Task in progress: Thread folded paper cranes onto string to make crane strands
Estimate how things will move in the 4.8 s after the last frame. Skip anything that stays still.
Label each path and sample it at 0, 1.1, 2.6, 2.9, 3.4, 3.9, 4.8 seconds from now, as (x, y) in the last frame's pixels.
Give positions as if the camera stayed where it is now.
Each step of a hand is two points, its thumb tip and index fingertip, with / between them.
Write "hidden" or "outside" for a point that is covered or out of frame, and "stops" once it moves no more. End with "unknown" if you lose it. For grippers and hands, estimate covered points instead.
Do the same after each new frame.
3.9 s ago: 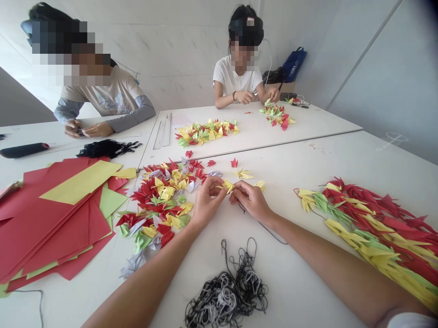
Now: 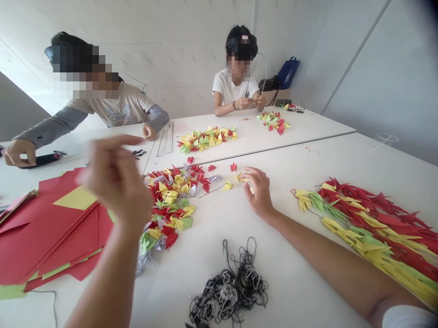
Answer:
black string with yellow cranes: (240, 179) (239, 182) (234, 184) (233, 185) (235, 189) (238, 182) (254, 190)
yellow paper crane: (228, 186) (228, 186) (229, 185) (228, 187) (230, 188) (228, 187) (226, 194)
left hand: (127, 154)/(135, 148) (226, 193)/(230, 193) (226, 193)/(230, 195) (226, 196)/(228, 186) (230, 195)/(231, 192) (223, 193)/(225, 189) (207, 190)/(216, 184)
right hand: (247, 183)/(240, 179) (247, 180)/(244, 183) (243, 186)/(237, 189) (241, 190)/(237, 192) (240, 190)/(239, 192) (281, 153)/(283, 156) (376, 120)/(374, 118)

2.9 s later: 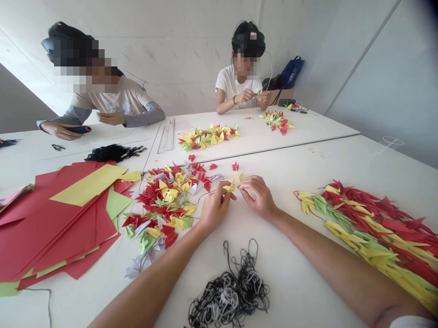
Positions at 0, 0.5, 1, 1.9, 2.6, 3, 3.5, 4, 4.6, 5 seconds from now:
black string with yellow cranes: (235, 185) (238, 189) (241, 182) (258, 191) (261, 196) (260, 196) (239, 199) (232, 203) stops
left hand: (227, 195)/(230, 186) (231, 195)/(233, 192) (225, 193)/(227, 189) (209, 189)/(218, 183) (227, 199)/(229, 191) (225, 190)/(224, 185) (222, 186)/(222, 188) (220, 183)/(215, 180) stops
right hand: (244, 190)/(240, 192) (242, 190)/(242, 193) (286, 153)/(288, 156) (390, 121)/(390, 119) outside (416, 108)/(420, 119) (240, 188)/(239, 187) (235, 194)/(234, 199) stops

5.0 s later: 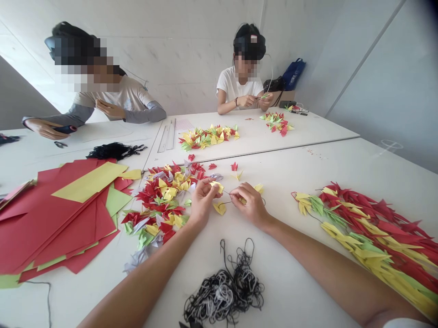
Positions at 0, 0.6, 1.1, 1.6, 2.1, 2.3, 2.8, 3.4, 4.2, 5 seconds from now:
black string with yellow cranes: (229, 203) (231, 202) (229, 202) (229, 206) (226, 204) (226, 206) (228, 195) (232, 194) (235, 191) (235, 192)
yellow paper crane: (217, 188) (227, 188) (227, 190) (227, 189) (230, 194) (229, 193) (232, 190) hidden hidden hidden
left hand: (219, 184)/(215, 181) (223, 193)/(223, 179) (223, 193)/(220, 189) (225, 192)/(226, 192) (230, 195)/(231, 197) (214, 184)/(214, 189) (112, 142)/(98, 144) (226, 190)/(226, 192) (226, 197)/(230, 197) (226, 199)/(231, 199)
right hand: (234, 195)/(232, 200) (234, 193)/(233, 197) (234, 194)/(233, 197) (234, 195)/(234, 199) (236, 197)/(233, 194) (236, 195)/(233, 198) (239, 191)/(235, 192) (250, 184)/(252, 184) (244, 181)/(239, 185) (245, 185)/(236, 189)

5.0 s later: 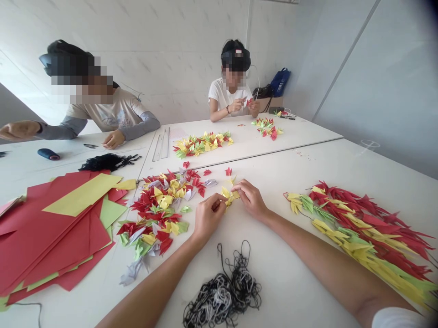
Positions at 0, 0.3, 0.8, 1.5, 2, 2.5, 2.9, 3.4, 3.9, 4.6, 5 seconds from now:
left hand: (221, 203)/(226, 203) (221, 204)/(226, 204) (221, 203)/(225, 204) (221, 203)/(225, 203) (221, 204)/(226, 204) (221, 204)/(226, 204) (222, 201)/(225, 203) (221, 201)/(224, 201) (222, 202)/(225, 197) (218, 195)/(219, 200) (216, 195)/(215, 197)
right hand: (239, 189)/(231, 194) (239, 188)/(231, 193) (240, 188)/(233, 193) (240, 188)/(233, 193) (240, 188)/(233, 193) (241, 190)/(232, 194) (243, 194)/(230, 193) (237, 195)/(233, 194) (234, 197)/(230, 197) (249, 181)/(248, 182) (316, 140)/(307, 144)

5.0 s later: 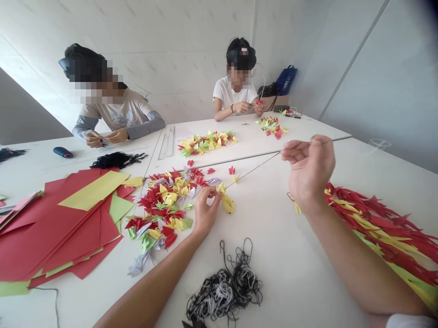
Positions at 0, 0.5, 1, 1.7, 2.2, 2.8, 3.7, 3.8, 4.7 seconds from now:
black string with yellow cranes: (227, 198) (261, 196) (274, 201) (271, 198) (272, 197) (272, 196) (270, 198) (270, 198) (242, 200)
yellow paper crane: (236, 179) (236, 179) (235, 182) (216, 187) (217, 188) (225, 190) (228, 199) (228, 197) (231, 218)
left hand: (219, 193)/(219, 195) (228, 182)/(238, 176) (232, 186)/(239, 177) (220, 191)/(215, 193) (220, 190)/(217, 194) (219, 196)/(220, 194) (226, 197)/(227, 200) (223, 195)/(224, 198) (182, 177)/(178, 175)
right hand: (320, 138)/(311, 143) (356, 128)/(355, 131) (301, 143)/(301, 142) (232, 200)/(233, 203) (232, 198)/(233, 203) (233, 196)/(232, 198) (231, 202)/(228, 198) (232, 200)/(231, 200) (263, 176)/(255, 164)

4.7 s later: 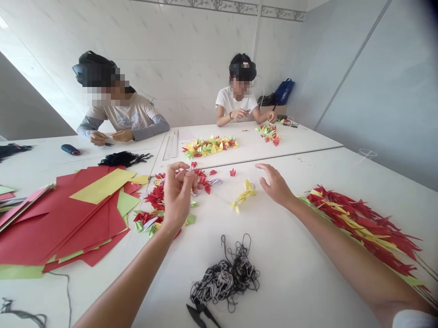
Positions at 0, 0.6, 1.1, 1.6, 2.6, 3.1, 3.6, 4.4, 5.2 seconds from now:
black string with yellow cranes: (244, 194) (226, 204) (238, 195) (254, 186) (256, 182) (248, 185) (246, 187) (247, 183) (229, 195)
yellow paper crane: (236, 206) (216, 221) (226, 192) (244, 190) (240, 195) (234, 196) stops
left hand: (194, 172)/(190, 171) (197, 189)/(195, 187) (200, 200)/(204, 198) (202, 201)/(205, 200) (202, 200)/(206, 198) (202, 198)/(202, 188) (201, 197)/(202, 198) (209, 200)/(212, 201) (209, 203)/(210, 204)
right hand: (262, 177)/(255, 166) (256, 183)/(249, 182) (245, 199)/(240, 182) (267, 179)/(266, 179) (242, 197)/(236, 195) (275, 176)/(265, 176) (259, 188)/(253, 180) (236, 164)/(232, 157) (204, 157)/(203, 158)

